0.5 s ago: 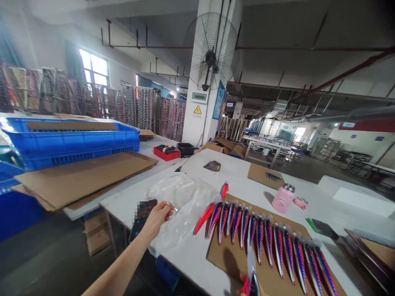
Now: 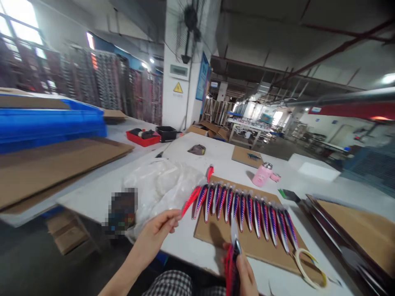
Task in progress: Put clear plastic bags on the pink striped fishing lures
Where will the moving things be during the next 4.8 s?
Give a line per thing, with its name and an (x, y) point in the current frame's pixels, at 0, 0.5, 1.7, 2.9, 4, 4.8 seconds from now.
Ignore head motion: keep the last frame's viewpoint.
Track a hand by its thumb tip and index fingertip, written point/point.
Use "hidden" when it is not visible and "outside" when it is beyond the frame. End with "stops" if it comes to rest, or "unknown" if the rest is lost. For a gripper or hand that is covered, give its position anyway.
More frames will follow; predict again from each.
pink striped fishing lure: (233, 263) outside outside outside outside outside
small clear plastic piece: (181, 216) (215, 269) (213, 285) (213, 290) stops
left hand: (175, 221)/(178, 216) (207, 275)/(215, 275) (211, 284)/(211, 283) (208, 295)/(211, 294) (209, 287)/(210, 294) (208, 290)/(209, 289)
right hand: (241, 258)/(228, 252) outside/(221, 289) outside/(216, 282) outside/(216, 287) outside/(215, 284) outside/(213, 286)

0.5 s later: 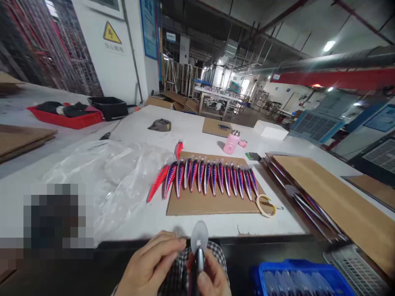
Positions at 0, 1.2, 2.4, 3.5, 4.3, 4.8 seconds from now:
pink striped fishing lure: (197, 263) (192, 270) stops
small clear plastic piece: (186, 242) (187, 252) (188, 256) (187, 255) stops
left hand: (178, 250)/(186, 247) (185, 253)/(185, 252) (183, 262)/(186, 260) (184, 255)/(186, 260) (183, 258)/(185, 256) (182, 257)/(183, 254)
right hand: (203, 281)/(196, 251) (191, 289)/(190, 249) (183, 287)/(191, 253) (181, 279)/(190, 250) (187, 285)/(190, 251) (187, 287)/(190, 252)

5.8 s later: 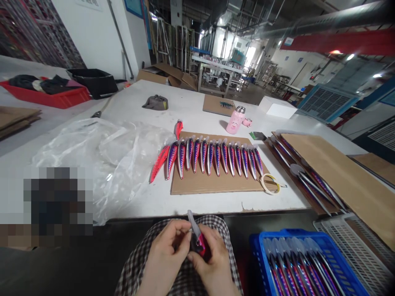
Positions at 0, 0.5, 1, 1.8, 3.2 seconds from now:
left hand: (187, 233)/(190, 230) (188, 232)/(188, 231) (186, 232)/(189, 228) (188, 234)/(191, 238) (185, 237)/(183, 238)

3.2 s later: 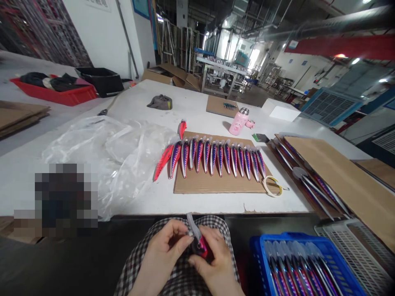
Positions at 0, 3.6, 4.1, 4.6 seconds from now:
left hand: (188, 236)/(186, 236) (97, 192)/(107, 193) (112, 172)/(109, 175) (167, 206)/(166, 217)

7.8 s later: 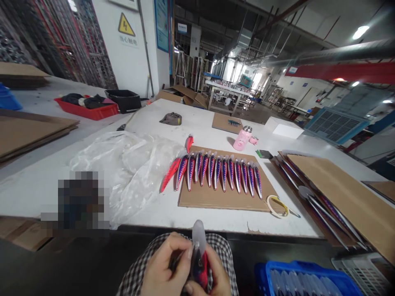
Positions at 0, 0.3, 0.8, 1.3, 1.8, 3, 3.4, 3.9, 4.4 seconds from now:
left hand: (187, 249)/(187, 254) (186, 247)/(187, 250) (185, 247)/(186, 253) (187, 247)/(190, 250) (188, 244)/(195, 249) (187, 245)/(189, 246) (189, 247)/(189, 252) (189, 248)/(189, 253) (187, 249)/(186, 255)

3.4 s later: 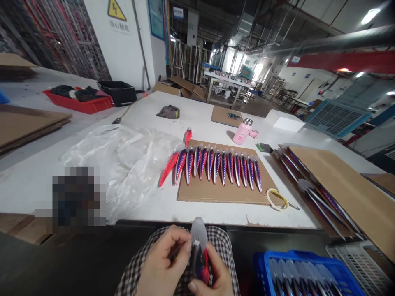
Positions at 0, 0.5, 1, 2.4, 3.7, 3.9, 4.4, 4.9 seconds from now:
left hand: (188, 242)/(188, 246) (188, 242)/(188, 247) (186, 243)/(185, 249) (181, 239)/(181, 242) (183, 246)/(183, 248) (184, 244)/(186, 248) (188, 239)/(191, 243) (188, 237)/(191, 234)
right hand: (192, 286)/(200, 242) (191, 284)/(201, 243) (193, 284)/(199, 244) (190, 288)/(199, 243) (184, 288)/(199, 245) (184, 289)/(196, 245) (190, 277)/(199, 241) (195, 272)/(202, 236)

